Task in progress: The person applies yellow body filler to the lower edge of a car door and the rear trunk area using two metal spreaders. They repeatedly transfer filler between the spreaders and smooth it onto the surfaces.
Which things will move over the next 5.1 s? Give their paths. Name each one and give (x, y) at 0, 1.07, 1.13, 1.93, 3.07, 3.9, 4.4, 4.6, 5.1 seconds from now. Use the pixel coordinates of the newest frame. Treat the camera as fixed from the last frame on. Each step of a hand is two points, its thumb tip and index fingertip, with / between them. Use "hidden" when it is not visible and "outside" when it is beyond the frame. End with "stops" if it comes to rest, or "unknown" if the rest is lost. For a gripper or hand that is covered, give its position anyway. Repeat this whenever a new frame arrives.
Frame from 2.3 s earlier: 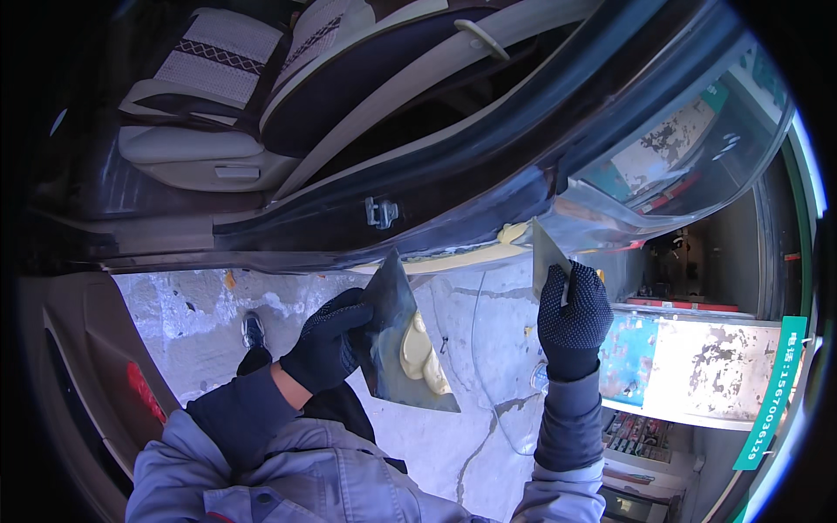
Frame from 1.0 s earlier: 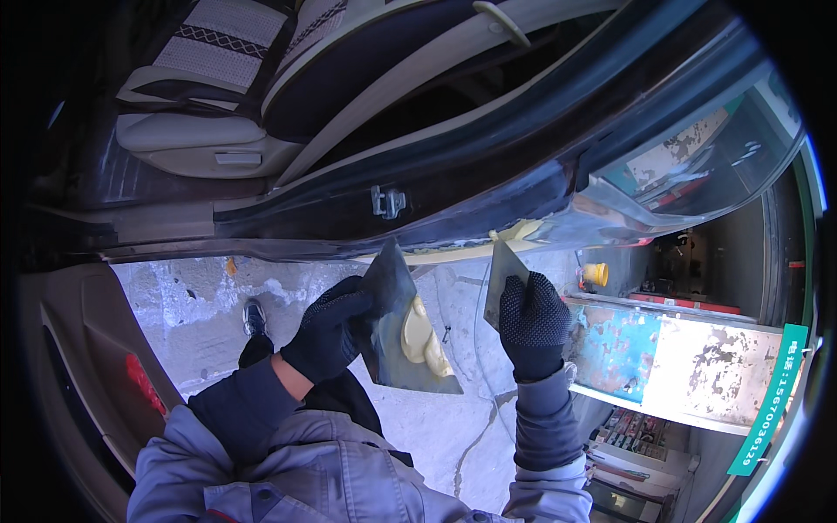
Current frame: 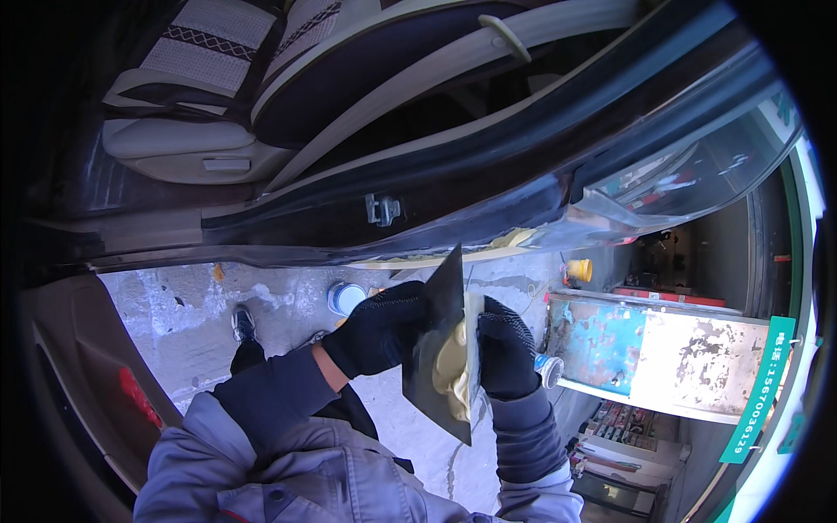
large metal spreader: (442, 346) (404, 334) (404, 334) (406, 337) (403, 335) (383, 288) (392, 307) stops
small metal spreader: (472, 333) (527, 273) (523, 273) (535, 269) (501, 284) (491, 336) (513, 288) (509, 285) (492, 290)
left hand: (412, 296)/(431, 289) (371, 298)/(388, 287) (371, 297)/(387, 287) (370, 300)/(386, 290) (367, 299)/(383, 286) (343, 259)/(360, 244) (352, 273)/(368, 260) (352, 275)/(368, 262) (350, 278)/(365, 266)
right hand: (483, 327)/(465, 305) (540, 280)/(546, 276) (536, 280)/(541, 276) (549, 278)/(553, 276) (509, 289)/(515, 288) (512, 332)/(512, 326) (528, 289)/(531, 292) (520, 288)/(524, 289) (509, 291)/(514, 296)

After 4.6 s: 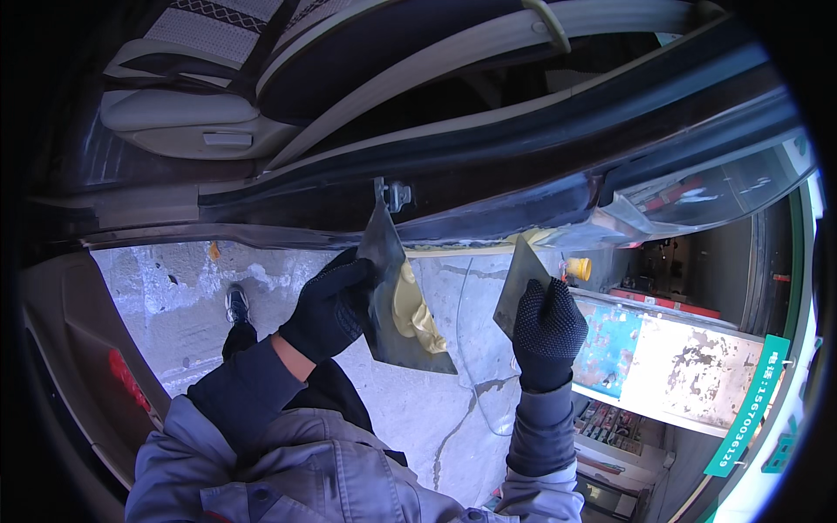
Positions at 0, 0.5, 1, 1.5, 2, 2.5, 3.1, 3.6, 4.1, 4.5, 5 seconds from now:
large metal spreader: (399, 301) (396, 303) (394, 302) (393, 303) (394, 304) (384, 281) (386, 290) (383, 289) (386, 288) stops
small metal spreader: (522, 284) (503, 288) (517, 286) (508, 290) (488, 297) (494, 316) (490, 289) (503, 289) (519, 290) (525, 290) (526, 286)
left hand: (356, 264)/(375, 250) (354, 266)/(371, 255) (352, 267)/(367, 256) (354, 266)/(373, 252) (354, 268)/(374, 255) (344, 254)/(362, 239) (342, 261)/(361, 247) stops
right hand: (533, 288)/(537, 290) (522, 291)/(525, 295) (528, 289)/(529, 296) (522, 292)/(523, 299) (503, 301)/(503, 303) (507, 321)/(506, 319) (504, 293)/(507, 297) (515, 297)/(519, 296) (532, 298)/(533, 300) (537, 297)/(539, 299) (543, 290)/(544, 291)

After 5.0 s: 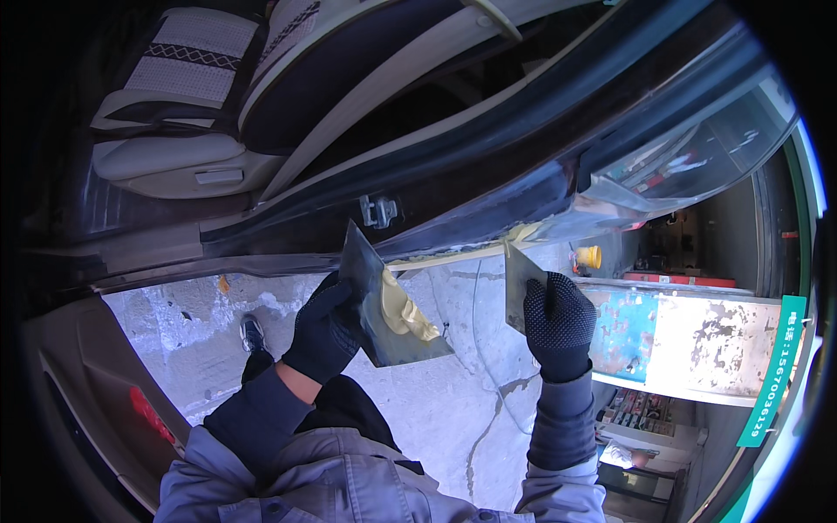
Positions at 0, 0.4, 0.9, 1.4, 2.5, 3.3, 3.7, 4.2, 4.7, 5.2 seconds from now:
small metal spreader: (522, 284) (530, 283) (530, 284) (525, 287) (520, 291) (531, 270) (536, 271) (533, 270) (527, 271) (527, 276)

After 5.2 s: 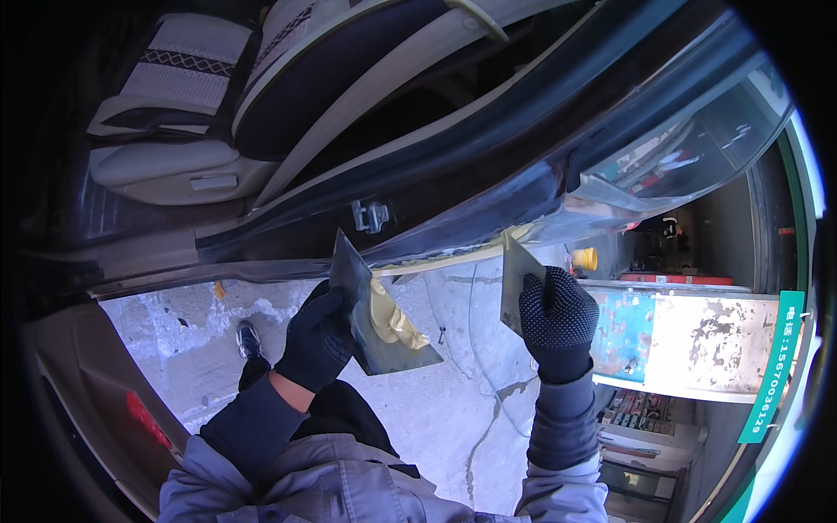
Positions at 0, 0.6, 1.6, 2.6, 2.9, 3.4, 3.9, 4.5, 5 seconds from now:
large metal spreader: (374, 314) (373, 313) (375, 313) (371, 314) (373, 312) (373, 312) (366, 314) (364, 327) (424, 411)
small metal spreader: (519, 277) (527, 277) (503, 288) (480, 289) (494, 296) (488, 299) (441, 317) (432, 389) (449, 385)
left hand: (332, 293)/(349, 279) (332, 294)/(347, 282) (331, 295)/(347, 281) (324, 296)/(341, 281) (326, 296)/(341, 280) (327, 295)/(344, 279) (319, 296)/(335, 280) (325, 307)/(334, 287) (412, 395)/(432, 390)
right hand: (542, 280)/(543, 280) (546, 284)/(546, 284) (519, 288)/(524, 290) (496, 295)/(499, 298) (505, 294)/(509, 304) (505, 296)/(508, 306) (463, 320)/(460, 316) (450, 411)/(444, 397) (451, 391)/(444, 378)

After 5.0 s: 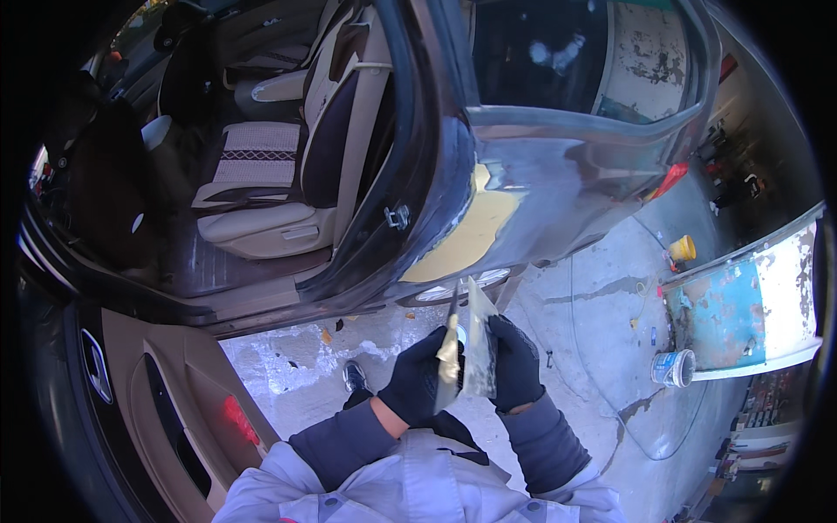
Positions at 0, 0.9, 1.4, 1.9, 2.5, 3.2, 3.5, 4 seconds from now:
large metal spreader: (449, 356) (529, 388) (545, 401) (550, 403) (621, 348) (704, 342) (706, 322) (714, 253)
small metal spreader: (479, 337) (570, 358) (581, 368) (619, 373) (644, 393) (707, 360) (719, 311) (725, 246)
left hand: (434, 338)/(453, 334) (499, 400)/(500, 391) (528, 420)/(530, 410) (527, 402)/(529, 394) (609, 329)/(614, 322) (703, 333)/(703, 334) (705, 307)/(707, 312) (715, 245)/(714, 246)
right hand: (480, 342)/(474, 331) (578, 368)/(574, 353) (593, 370)/(595, 351) (633, 383)/(627, 365) (641, 407)/(642, 401) (710, 353)/(713, 344) (717, 319)/(721, 310) (725, 250)/(728, 248)

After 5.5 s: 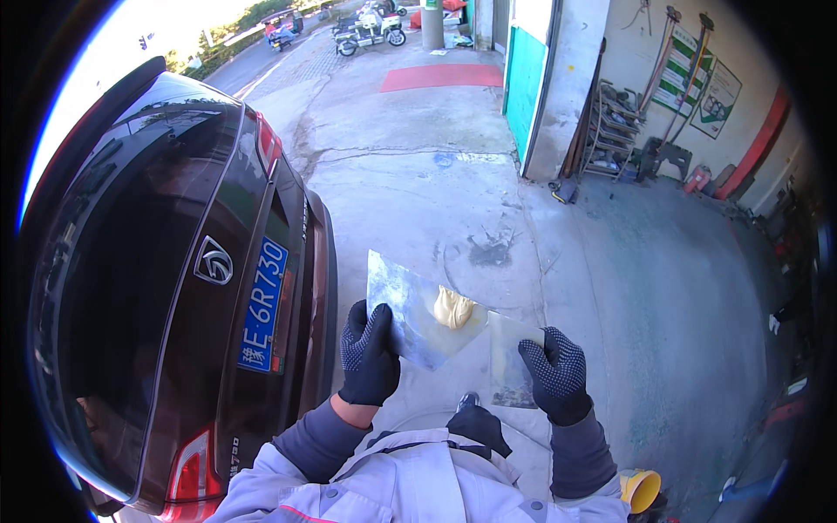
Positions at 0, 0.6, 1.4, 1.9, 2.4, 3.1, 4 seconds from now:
large metal spreader: (421, 311) (368, 193) (279, 161) (280, 187) (236, 210) (223, 208) (227, 196)
small metal spreader: (514, 360) (462, 209) (311, 151) (299, 169) (264, 168) (256, 169) (248, 176)
left hand: (378, 314)/(386, 305) (345, 198)/(345, 198) (270, 169)/(270, 171) (271, 194)/(268, 193) (216, 214)/(215, 215) (209, 208)/(205, 208) (207, 191)/(213, 191)
right hand: (524, 353)/(525, 354) (466, 194)/(464, 197) (314, 141)/(311, 144) (305, 153)/(299, 161) (268, 164)/(267, 168) (265, 169)/(262, 169) (255, 181)/(251, 173)

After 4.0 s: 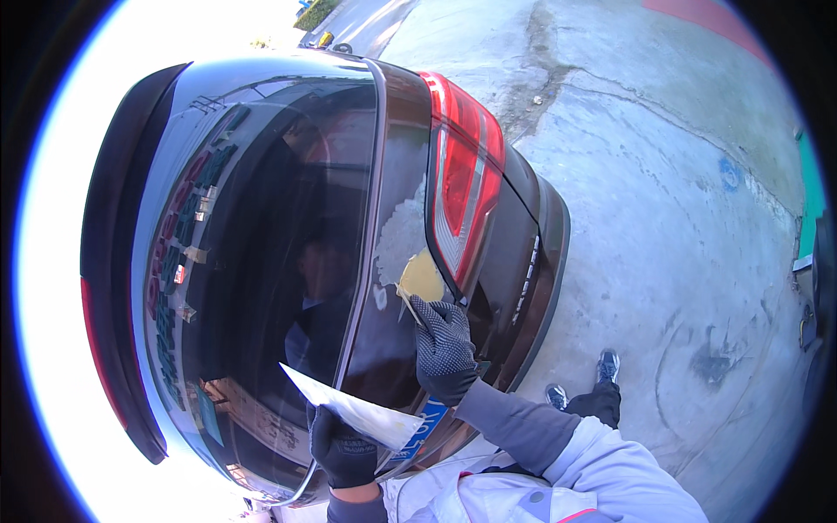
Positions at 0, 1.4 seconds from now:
small metal spreader: (411, 306) (416, 324)
right hand: (424, 319)/(418, 297) (430, 343)/(424, 320)

